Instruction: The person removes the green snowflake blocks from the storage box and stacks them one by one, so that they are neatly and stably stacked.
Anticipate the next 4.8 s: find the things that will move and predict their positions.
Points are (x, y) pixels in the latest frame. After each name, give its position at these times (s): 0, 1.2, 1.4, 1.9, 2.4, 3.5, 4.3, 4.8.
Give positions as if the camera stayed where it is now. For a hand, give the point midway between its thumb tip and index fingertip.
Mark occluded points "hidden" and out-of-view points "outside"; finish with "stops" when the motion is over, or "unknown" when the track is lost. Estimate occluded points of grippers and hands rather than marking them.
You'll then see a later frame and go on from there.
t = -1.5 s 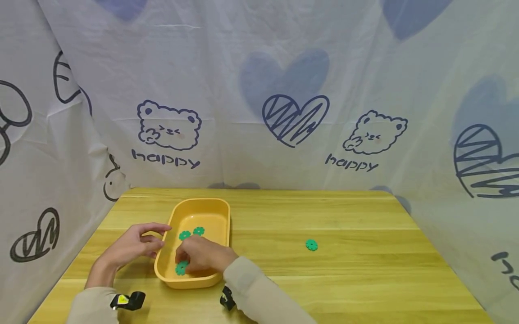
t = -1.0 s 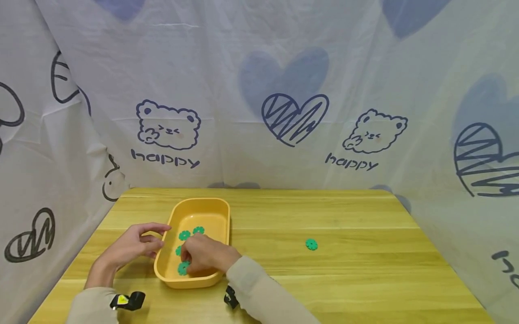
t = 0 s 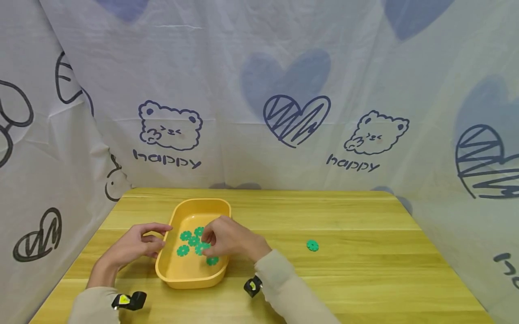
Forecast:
green snowflake block: (202, 249) (263, 232) (280, 231) (304, 236) (311, 240) stops
right hand: (205, 244) (262, 231) (278, 229) (301, 234) (307, 238) stops

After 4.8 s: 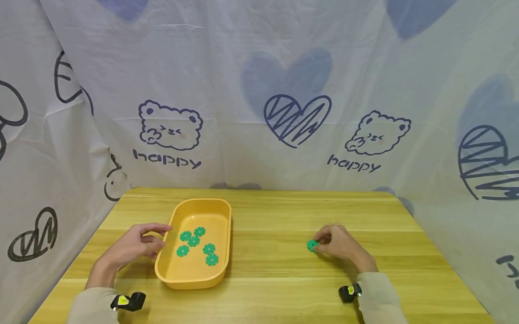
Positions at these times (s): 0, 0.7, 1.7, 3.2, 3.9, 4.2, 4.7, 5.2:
green snowflake block: (212, 260) (212, 260) (212, 260) (211, 260) (210, 263) (206, 260) (211, 248) (231, 240)
right hand: (309, 240) (307, 237) (236, 229) (213, 252) (212, 256) (206, 254) (212, 246) (230, 237)

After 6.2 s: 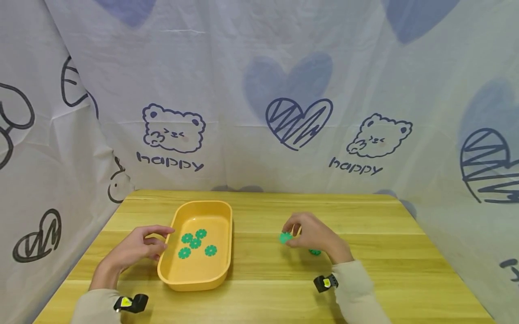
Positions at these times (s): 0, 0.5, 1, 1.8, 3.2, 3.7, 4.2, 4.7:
green snowflake block: (285, 238) (340, 279) (340, 279) (343, 279) (341, 270) (324, 251) (316, 245) (315, 246)
right hand: (282, 235) (302, 238) (328, 256) (336, 276) (336, 267) (321, 249) (312, 244) (312, 244)

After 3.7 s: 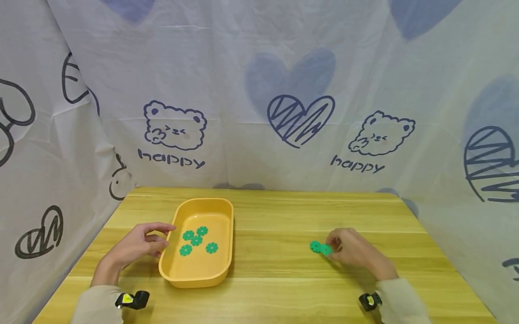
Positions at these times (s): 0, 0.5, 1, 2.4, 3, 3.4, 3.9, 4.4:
green snowflake block: (325, 249) (317, 244) stops
right hand: (322, 247) (314, 243) (313, 242) (312, 242) (286, 229) (252, 226) (221, 232) (211, 240)

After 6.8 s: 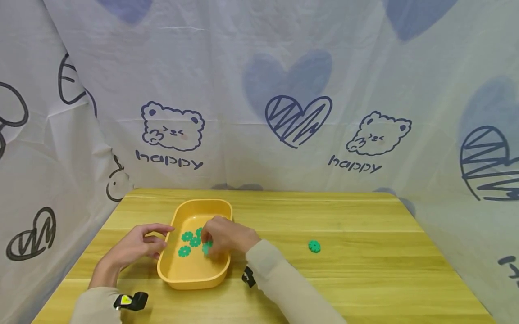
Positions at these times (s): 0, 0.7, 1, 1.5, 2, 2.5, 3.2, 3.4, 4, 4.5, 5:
green snowflake block: (208, 247) (225, 236) (240, 232) (271, 233) (293, 235) (309, 236) (314, 242) stops
right hand: (208, 244) (224, 234) (238, 231) (266, 231) (287, 233) (303, 235) (308, 239) stops

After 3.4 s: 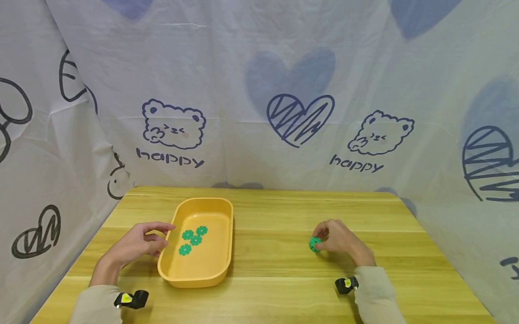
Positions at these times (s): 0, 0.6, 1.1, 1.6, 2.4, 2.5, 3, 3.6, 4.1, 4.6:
right hand: (309, 239) (309, 239) (309, 240) (309, 240) (309, 238) (309, 236) (290, 227) (238, 225) (212, 225) (203, 229)

